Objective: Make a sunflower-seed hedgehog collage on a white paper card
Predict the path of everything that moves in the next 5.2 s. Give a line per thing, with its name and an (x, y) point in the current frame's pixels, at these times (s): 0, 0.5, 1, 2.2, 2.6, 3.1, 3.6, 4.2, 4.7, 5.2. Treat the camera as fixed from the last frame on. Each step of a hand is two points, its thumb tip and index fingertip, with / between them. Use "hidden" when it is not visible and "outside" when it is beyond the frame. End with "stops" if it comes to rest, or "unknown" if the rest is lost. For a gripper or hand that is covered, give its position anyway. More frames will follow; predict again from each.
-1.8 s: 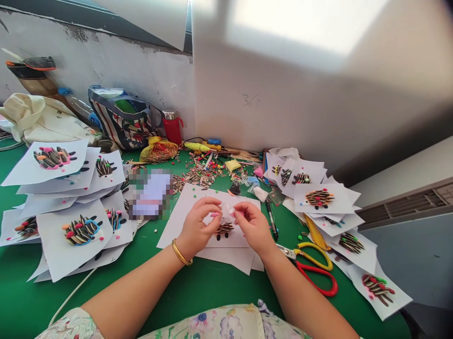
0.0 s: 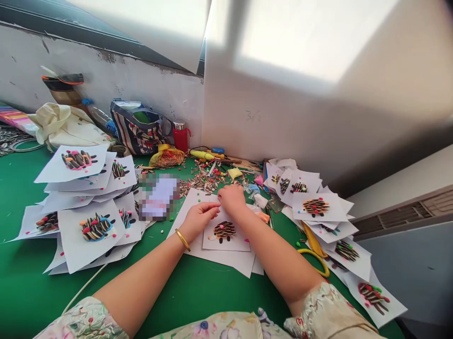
small piece of pink clay: (225, 210) (224, 212) (224, 213) (225, 214) (227, 216) (229, 218) (232, 221) (233, 227) (232, 224) hidden
left hand: (221, 209)/(220, 206) (223, 211)/(222, 211) (226, 214)/(227, 210) (227, 214)/(229, 216) (228, 216)/(230, 214) (230, 219)/(230, 219) (233, 223)/(231, 220) (232, 223)/(228, 233) (229, 217)/(229, 228) (223, 215)/(223, 218)
right hand: (220, 195)/(220, 198) (228, 197)/(224, 192) (237, 220)/(230, 215) (238, 223)/(230, 217) (238, 223)/(230, 216) (238, 224)/(230, 215) (237, 225)/(229, 215) (230, 228)/(227, 226) (235, 226)/(232, 224) (239, 222)/(237, 223)

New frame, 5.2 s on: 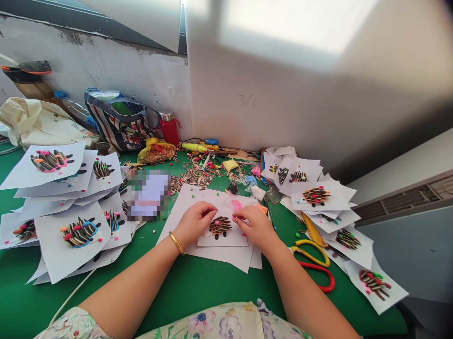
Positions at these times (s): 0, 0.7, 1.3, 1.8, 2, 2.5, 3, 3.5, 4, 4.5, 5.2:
clear bag of blue clay: (250, 179) (250, 179) (250, 179) (250, 179) (250, 179) (250, 179) (250, 179) (250, 179) (248, 180) (237, 192) (222, 210)
left hand: (216, 212)/(217, 214) (216, 213)/(221, 213) (216, 214)/(221, 214) (215, 214)/(220, 214) (215, 214)/(220, 214) (216, 214)/(220, 214) (215, 213)/(219, 212) (214, 210)/(217, 210) (214, 210)/(217, 211) (215, 207)/(216, 204) (215, 211)/(216, 210)
right hand: (235, 218)/(232, 218) (235, 221)/(233, 224) (232, 222)/(229, 223) (231, 222)/(228, 221) (232, 221)/(228, 221) (230, 221)/(227, 220) (234, 216)/(231, 215) (265, 193)/(262, 191) (252, 179)/(249, 175) (239, 195)/(236, 187) (230, 214)/(220, 208)

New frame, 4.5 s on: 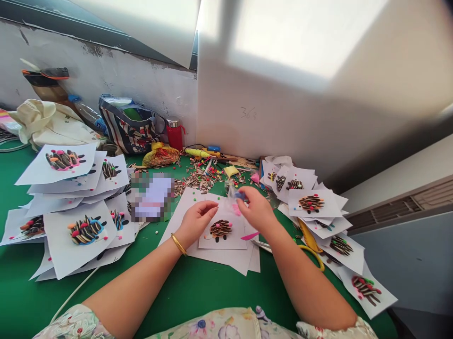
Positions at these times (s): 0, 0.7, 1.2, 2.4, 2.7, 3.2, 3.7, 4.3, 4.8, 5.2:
clear bag of blue clay: (239, 196) (225, 212) (229, 215) (230, 216) (231, 213) (238, 206) (242, 204) (244, 200) stops
small piece of blue clay: hidden hidden hidden hidden hidden (213, 203) (204, 205) (217, 207) stops
left hand: (218, 209)/(219, 206) (218, 213)/(219, 212) (222, 216)/(225, 214) (222, 218)/(223, 220) (220, 215)/(223, 213) (218, 207)/(216, 202) (217, 207)/(211, 203) (218, 207)/(220, 206) (220, 208)/(223, 207) (219, 208)/(223, 208)
right hand: (240, 199)/(237, 192) (232, 216)/(222, 211) (232, 218)/(225, 212) (231, 220)/(229, 217) (231, 217)/(232, 214) (238, 209)/(239, 205) (243, 209)/(240, 202) (237, 217)/(230, 209) (232, 221)/(224, 214) (233, 221)/(226, 214)

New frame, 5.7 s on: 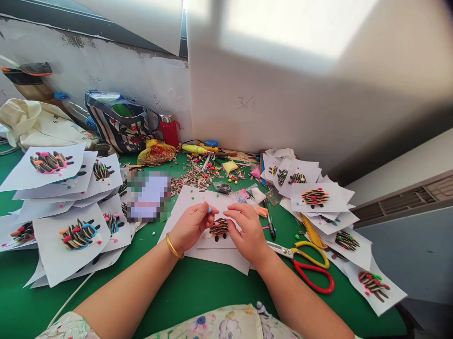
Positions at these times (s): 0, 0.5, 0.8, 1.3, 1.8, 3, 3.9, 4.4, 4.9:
small piece of blue clay: (210, 209) (216, 209) (215, 210) (213, 211) (211, 213) (224, 225) (223, 230) stops
left hand: (210, 204)/(218, 211) (216, 209)/(219, 207) (217, 210)/(217, 215) (216, 210)/(214, 217) (212, 204)/(217, 219) stops
right hand: (232, 221)/(223, 214) (231, 221)/(222, 214) (231, 221)/(222, 214) (232, 221)/(223, 214) (232, 221)/(223, 214) (226, 226)/(225, 225) (225, 232)/(222, 230) stops

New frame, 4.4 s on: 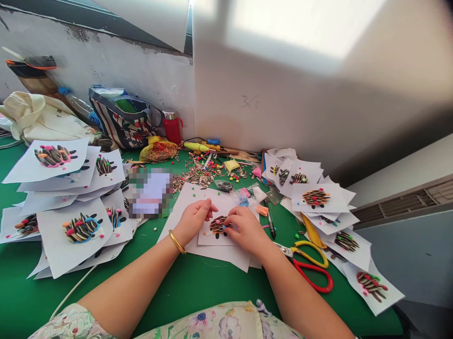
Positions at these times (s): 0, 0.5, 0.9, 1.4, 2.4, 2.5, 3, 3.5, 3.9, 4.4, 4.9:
white card with sunflower-seed hedgehog: (220, 226) (220, 226) (220, 226) (220, 226) (220, 226) (221, 227) (215, 229) (223, 222) (223, 217) (88, 206) (73, 213)
left hand: (213, 199)/(217, 212) (212, 199)/(216, 212) (211, 198)/(216, 211) (209, 197)/(215, 209) (207, 218)/(206, 213) (208, 217)/(206, 215) (203, 217)/(197, 217) (209, 206)/(203, 207) (210, 220)/(203, 221) (66, 225)/(58, 227) (9, 218)/outside
right hand: (226, 229)/(224, 226) (227, 229)/(225, 227) (236, 215)/(233, 218) (265, 201)/(258, 201) (240, 227)/(236, 216) (240, 228)/(237, 216) (241, 224)/(240, 210) (246, 222)/(248, 227) (250, 218)/(249, 225) (247, 223)/(238, 221) (245, 220)/(239, 217)

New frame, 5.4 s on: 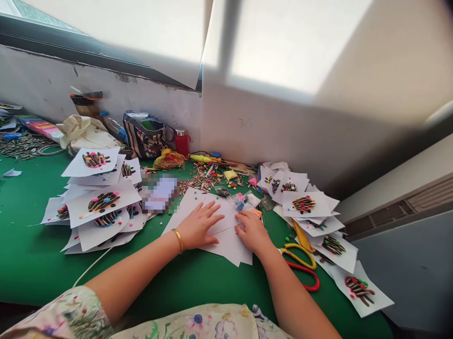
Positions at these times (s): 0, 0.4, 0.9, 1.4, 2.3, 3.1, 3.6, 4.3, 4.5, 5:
black pen: (263, 218) (263, 218) (261, 216) (260, 214) (239, 223) (238, 223) (222, 220) (221, 225) stops
blank white paper card: (219, 215) (220, 218) (226, 218) (228, 218) (223, 219) (219, 219) stops
left hand: (217, 243)/(225, 219) (217, 247)/(225, 224) (215, 241)/(226, 224) (223, 246)/(227, 224) (213, 236)/(216, 215) (212, 235)/(214, 215) (207, 227)/(214, 216) stops
right hand: (238, 226)/(234, 217) (244, 224)/(234, 212) (250, 225)/(245, 223) (262, 220)/(262, 210) (248, 225)/(246, 218) (234, 222)/(234, 226) (219, 225)/(216, 223) (216, 231)/(215, 234) stops

